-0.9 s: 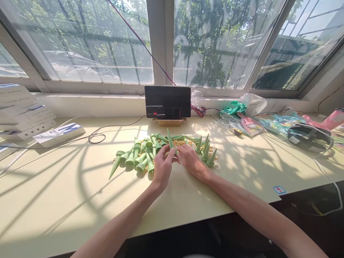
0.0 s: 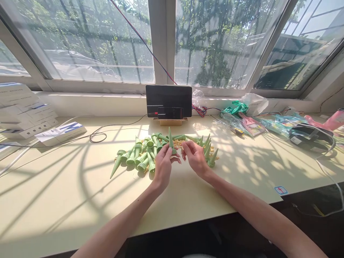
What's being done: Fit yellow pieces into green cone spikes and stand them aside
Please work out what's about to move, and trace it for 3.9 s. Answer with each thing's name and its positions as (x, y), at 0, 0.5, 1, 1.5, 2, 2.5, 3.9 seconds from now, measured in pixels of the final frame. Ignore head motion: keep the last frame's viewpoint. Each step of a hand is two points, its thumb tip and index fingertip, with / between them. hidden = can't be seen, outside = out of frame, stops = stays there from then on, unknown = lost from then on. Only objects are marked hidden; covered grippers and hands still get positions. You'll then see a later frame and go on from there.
left hand: (174, 148)/(177, 146) (178, 148)/(179, 146) (179, 149)/(178, 145) (181, 149)/(179, 144) (177, 147)/(177, 142) (176, 149)/(176, 143) (170, 144)/(175, 148)
right hand: (182, 143)/(181, 149) (181, 145)/(182, 150) (180, 147)/(181, 148) (180, 147)/(180, 148) (179, 148)/(178, 148) (178, 148)/(181, 152) (177, 151)/(176, 150)

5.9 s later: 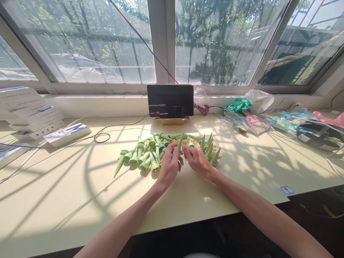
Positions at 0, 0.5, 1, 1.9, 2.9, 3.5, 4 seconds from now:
left hand: (179, 147)/(181, 148) (181, 150)/(183, 148) (183, 150)/(185, 147) (182, 151)/(182, 159) (184, 153)/(185, 155) (183, 152)/(180, 162) (184, 152)/(183, 159)
right hand: (182, 146)/(185, 159) (182, 144)/(191, 160) (184, 142)/(193, 158) (183, 148)/(190, 162) (181, 149)/(192, 159) (182, 149)/(189, 163) (183, 148)/(188, 162)

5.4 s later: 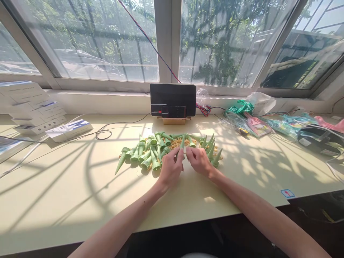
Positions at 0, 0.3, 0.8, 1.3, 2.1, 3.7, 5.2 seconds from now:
left hand: (184, 149)/(184, 159) (184, 150)/(185, 157) (184, 151)/(186, 143) (184, 152)/(189, 155) (185, 152)/(189, 146) (186, 152)/(188, 152) (185, 149)/(188, 152)

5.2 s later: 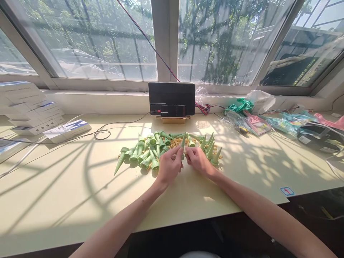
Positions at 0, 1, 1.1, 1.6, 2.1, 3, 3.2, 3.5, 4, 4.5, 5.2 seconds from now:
left hand: (184, 148)/(187, 151) (187, 148)/(187, 147) (186, 148)/(187, 146) (182, 145)/(182, 145) (180, 147)/(183, 140) (181, 150)/(183, 141) (184, 152)/(184, 142) (184, 151)/(185, 141) (183, 148)/(183, 140) (180, 146)/(184, 142) (180, 147)/(184, 144)

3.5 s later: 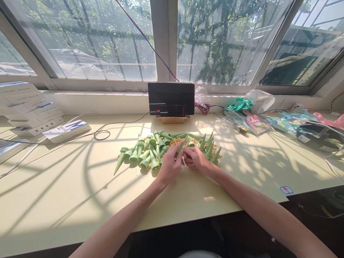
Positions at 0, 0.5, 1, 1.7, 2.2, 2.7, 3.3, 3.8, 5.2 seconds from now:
left hand: (184, 151)/(185, 141) (183, 147)/(183, 140) (180, 146)/(183, 142) (180, 146)/(184, 144) (180, 147)/(183, 143) (180, 147)/(183, 143) (180, 147)/(184, 144) (180, 147)/(184, 143) (184, 145)/(182, 158)
right hand: (181, 147)/(188, 158) (182, 146)/(191, 155) (182, 147)/(189, 157) (181, 149)/(189, 160) (181, 148)/(189, 158) (181, 148)/(188, 161) (181, 148)/(188, 159) (181, 148)/(187, 160) (181, 155)/(189, 162)

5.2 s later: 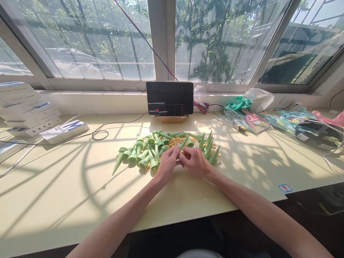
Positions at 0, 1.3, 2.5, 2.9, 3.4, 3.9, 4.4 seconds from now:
green cone spike: (183, 143) (178, 151) (177, 160) stops
left hand: (183, 145)/(181, 158) (178, 153)/(178, 151) (198, 178)/(191, 185) (199, 183)/(193, 189) (199, 183)/(190, 189) stops
right hand: (179, 154)/(188, 161) (190, 142)/(191, 144) (188, 141)/(190, 146) (184, 137)/(183, 145) (181, 139)/(176, 135) (178, 139)/(175, 138) (178, 139)/(176, 139)

